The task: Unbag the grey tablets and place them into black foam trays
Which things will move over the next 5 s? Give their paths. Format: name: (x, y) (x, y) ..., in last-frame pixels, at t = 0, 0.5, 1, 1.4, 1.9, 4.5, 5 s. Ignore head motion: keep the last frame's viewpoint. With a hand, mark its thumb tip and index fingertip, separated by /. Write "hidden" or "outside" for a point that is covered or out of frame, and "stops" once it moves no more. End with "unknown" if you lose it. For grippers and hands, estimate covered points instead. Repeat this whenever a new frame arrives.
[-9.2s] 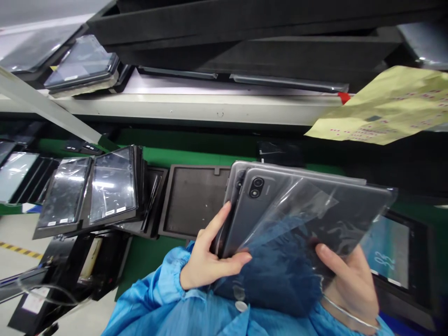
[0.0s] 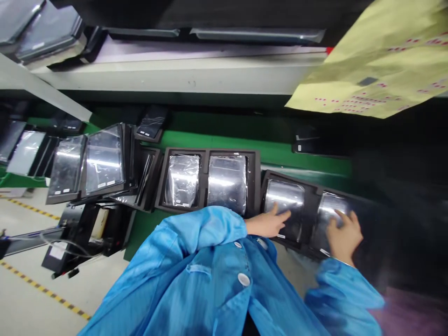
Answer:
grey tablet in clear bag: (283, 209) (364, 243) stops
grey tablet in clear bag: (335, 224) (424, 258) stops
black foam tray: (310, 218) (253, 210) stops
grey tablet in clear bag: (182, 181) (176, 179) (147, 175) (168, 178) (173, 177) (178, 217) (156, 231)
grey tablet in clear bag: (227, 183) (228, 183) (267, 193) (260, 206) (271, 215) (208, 229) (207, 242)
left hand: (276, 223)/(285, 212) (198, 184)/(191, 166) (153, 171)/(146, 154) (180, 184)/(183, 168) (214, 225)/(197, 173) (146, 206)/(163, 193) (134, 213)/(154, 201)
right hand: (326, 211)/(322, 204) (206, 178)/(217, 160) (265, 183)/(276, 177) (261, 200)/(272, 195) (268, 214)/(284, 208) (245, 258)/(263, 254) unknown

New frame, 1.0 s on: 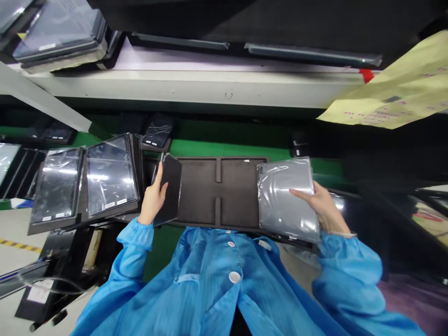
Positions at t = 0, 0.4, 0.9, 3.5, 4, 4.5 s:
grey tablet in clear bag: (168, 189) (235, 199) (283, 203) (275, 247) (278, 275) (287, 281)
grey tablet in clear bag: (287, 199) (294, 215) (314, 225) (257, 247) (266, 264) (277, 264)
left hand: (169, 184)/(159, 165) (221, 200)/(218, 181) (282, 245)/(259, 189) (199, 231)/(204, 211) (190, 242)/(201, 223) (273, 275)/(255, 243)
right hand: (290, 190)/(296, 183) (306, 210)/(310, 203) (326, 226)/(333, 217) (320, 279)/(345, 273) unknown

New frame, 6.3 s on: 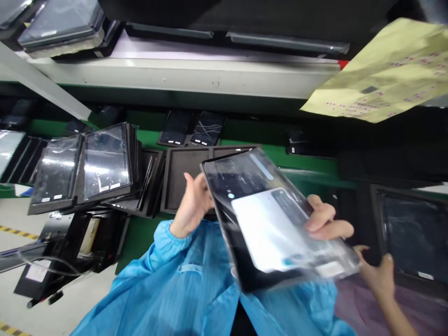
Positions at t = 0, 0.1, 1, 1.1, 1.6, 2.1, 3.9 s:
grey tablet in clear bag: (273, 219) (249, 206) (229, 194) (213, 189) (186, 174) (185, 176) (270, 195)
grey tablet in clear bag: hidden (281, 189) (286, 198) (268, 190) (235, 172) (232, 172) (297, 207)
black foam tray: (193, 168) (193, 168) (193, 168) (193, 168) (193, 168) (223, 172) (284, 202)
foam tray with two bagged tablets: (193, 129) (193, 129) (193, 129) (193, 129) (193, 129) (193, 129) (227, 134)
left hand: (206, 170)/(221, 175) (223, 174)/(226, 174) (215, 179)/(200, 169) (203, 176)/(187, 169) (180, 165)/(175, 163) (173, 182)/(164, 170) (206, 134)/(201, 133)

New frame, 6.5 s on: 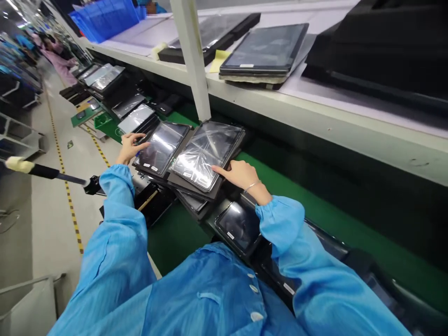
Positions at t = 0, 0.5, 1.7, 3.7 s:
grey tablet in clear bag: (372, 311) (372, 311) (382, 325) hidden
black foam tray: (387, 335) (387, 335) outside hidden
foam tray with two bagged tablets: (183, 154) (222, 156) stops
grey tablet in clear bag: hidden (250, 211) (259, 212) (328, 252)
grey tablet in clear bag: hidden (300, 254) (295, 247) outside
left hand: (152, 140)/(144, 135) (266, 229)/(264, 212) (292, 243)/(287, 221) (329, 255)/(319, 227)
right hand: (213, 167)/(227, 174) (292, 234)/(314, 233) (323, 308)/(335, 298) outside

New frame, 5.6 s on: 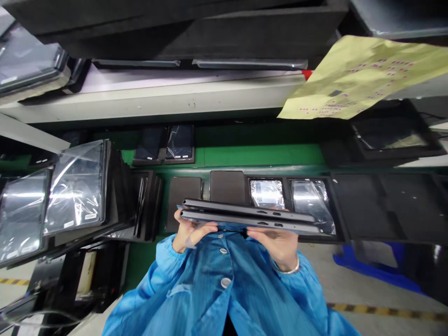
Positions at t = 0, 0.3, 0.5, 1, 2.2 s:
grey tablet in clear bag: (249, 210) (245, 233) (243, 233) (240, 235) (222, 226)
grey tablet in clear bag: (249, 223) (245, 252) (243, 257) (240, 261) (219, 239)
right hand: (243, 229)/(253, 223) (273, 239)/(268, 233) (266, 240)/(263, 238) (257, 238)/(259, 230) unknown

